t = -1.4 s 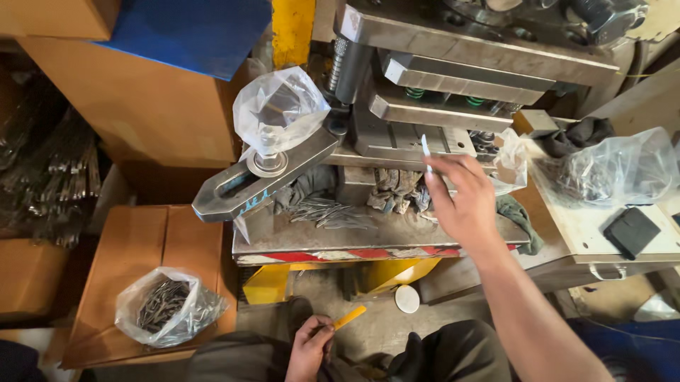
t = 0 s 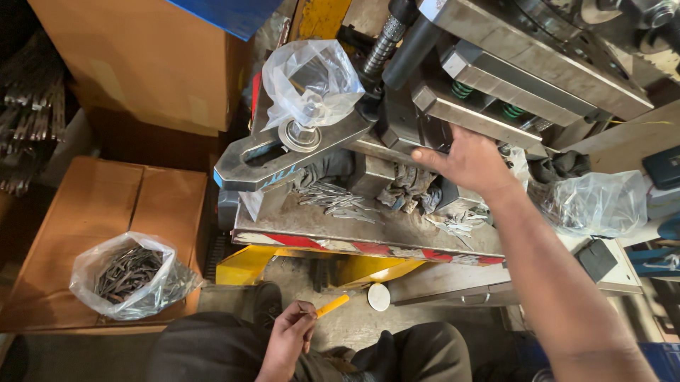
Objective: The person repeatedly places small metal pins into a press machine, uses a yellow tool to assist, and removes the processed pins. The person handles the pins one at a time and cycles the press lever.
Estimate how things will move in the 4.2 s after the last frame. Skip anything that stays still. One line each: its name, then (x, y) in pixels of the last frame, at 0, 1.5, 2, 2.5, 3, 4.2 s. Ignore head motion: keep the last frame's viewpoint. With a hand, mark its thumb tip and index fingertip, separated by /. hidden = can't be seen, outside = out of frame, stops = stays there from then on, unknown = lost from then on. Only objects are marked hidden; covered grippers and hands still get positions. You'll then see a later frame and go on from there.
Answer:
left hand: (312, 315)/(314, 317) (313, 319)/(315, 319) (311, 319)/(314, 319) (312, 321)/(313, 321) (300, 313)/(302, 311) (306, 315)/(307, 316)
right hand: (415, 157)/(440, 103) (416, 149)/(437, 105) (411, 158)/(438, 102) (413, 160)/(440, 105) (398, 235)/(417, 194) (441, 171)/(476, 134)

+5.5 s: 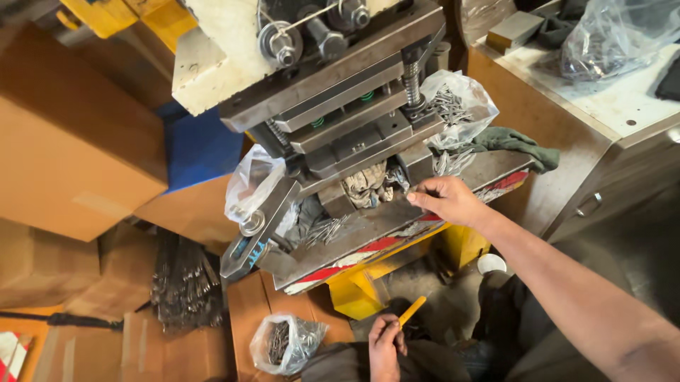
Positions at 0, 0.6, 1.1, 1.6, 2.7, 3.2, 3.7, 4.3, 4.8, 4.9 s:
yellow flat tool: (410, 311) (405, 307) (336, 263) (312, 160) (318, 166) (327, 165) (318, 165) (353, 265) (398, 320) (396, 316)
left hand: (396, 322)/(397, 318) (388, 321)/(391, 319) (320, 294)/(320, 287) (296, 174)/(295, 169) (306, 185)/(305, 182) (317, 184)/(314, 180) (311, 185)/(310, 181) (336, 294)/(335, 293) (383, 346)/(383, 344) (384, 340)/(384, 338)
right hand: (412, 197)/(416, 205) (411, 201)/(427, 209) (415, 206)/(420, 208) (414, 208)/(421, 207) (413, 213)/(416, 211) (413, 213)/(417, 211) (414, 214)/(419, 211) (375, 203)/(368, 177) (317, 179)/(322, 146) (319, 181)/(314, 146)

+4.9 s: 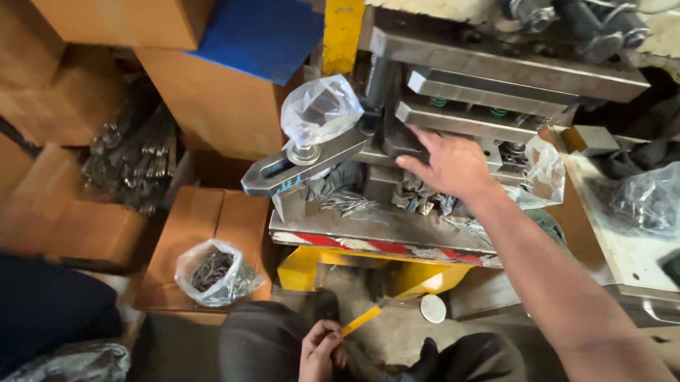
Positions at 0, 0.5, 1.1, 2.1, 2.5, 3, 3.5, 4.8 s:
yellow flat tool: (361, 319) (370, 332) (379, 236) (402, 146) (404, 145) (360, 199) (387, 314) (385, 315)
left hand: (338, 334)/(339, 333) (349, 344)/(348, 345) (348, 259)/(350, 263) (383, 154)/(385, 153) (388, 159)/(388, 158) (338, 234)/(341, 234) (365, 326)/(365, 328) (366, 325)/(367, 325)
right hand: (400, 162)/(412, 125) (349, 134)/(342, 128) (419, 159)/(441, 125) (408, 162)/(432, 120) (405, 165)/(431, 130) (409, 165)/(417, 126) (415, 150)/(414, 147) (409, 159)/(428, 110)

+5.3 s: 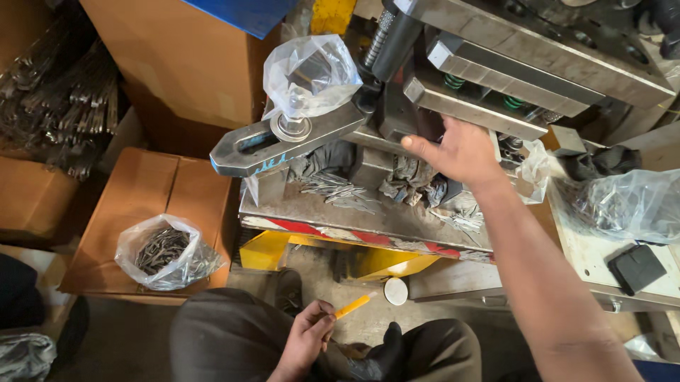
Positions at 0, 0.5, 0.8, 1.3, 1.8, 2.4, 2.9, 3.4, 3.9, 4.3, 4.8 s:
right hand: (407, 146)/(428, 93) (407, 183)/(415, 162) (394, 227)/(395, 218) (417, 227)/(421, 216) (410, 212)/(405, 209) (383, 240)/(396, 218) (425, 224)/(425, 215) (408, 149)/(436, 102) (404, 140)/(426, 98) (406, 140)/(435, 104) (403, 149)/(434, 90)

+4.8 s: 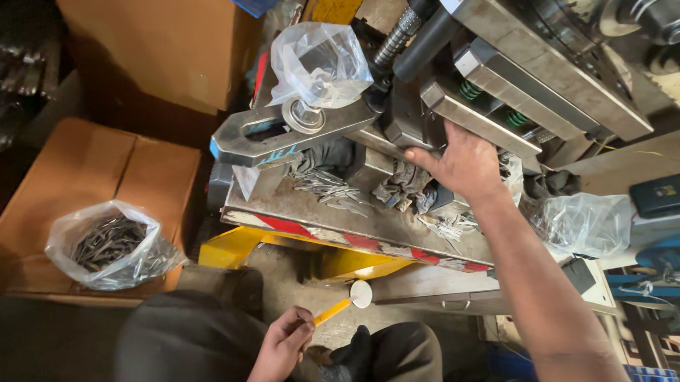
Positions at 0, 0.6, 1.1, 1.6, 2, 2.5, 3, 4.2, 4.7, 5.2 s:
yellow flat tool: (330, 313) (328, 310) (427, 180) (465, 143) (449, 132) (431, 129) (438, 130) (293, 314) (302, 312) (299, 308)
left hand: (309, 326)/(311, 327) (305, 323)/(306, 324) (392, 202)/(393, 203) (449, 149)/(449, 147) (432, 136)/(434, 131) (414, 135)/(416, 131) (426, 138)/(426, 135) (269, 325)/(268, 321) (277, 321)/(277, 320) (275, 318)/(274, 315)
right hand: (406, 156)/(441, 101) (412, 152)/(448, 102) (428, 223)/(426, 216) (436, 229)/(434, 221) (441, 231)/(439, 224) (439, 234)/(440, 225) (445, 235)/(444, 230) (460, 189)/(496, 150) (480, 177)/(485, 160) (523, 172)/(536, 156)

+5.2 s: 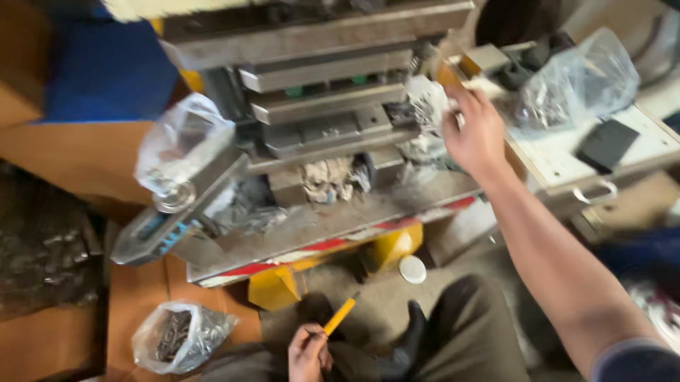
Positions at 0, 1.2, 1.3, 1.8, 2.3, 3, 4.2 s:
left hand: (320, 333)/(319, 331) (326, 329)/(326, 328) (326, 328)/(325, 328) (332, 325)/(331, 324) (331, 324)/(331, 324) (330, 323)/(331, 324) (329, 331)/(330, 329)
right hand: (442, 113)/(443, 92) (371, 138)/(374, 132) (377, 135)/(379, 129) (369, 161)/(379, 116) (353, 135)/(374, 94) (353, 130)/(375, 86) (422, 180)/(421, 174)

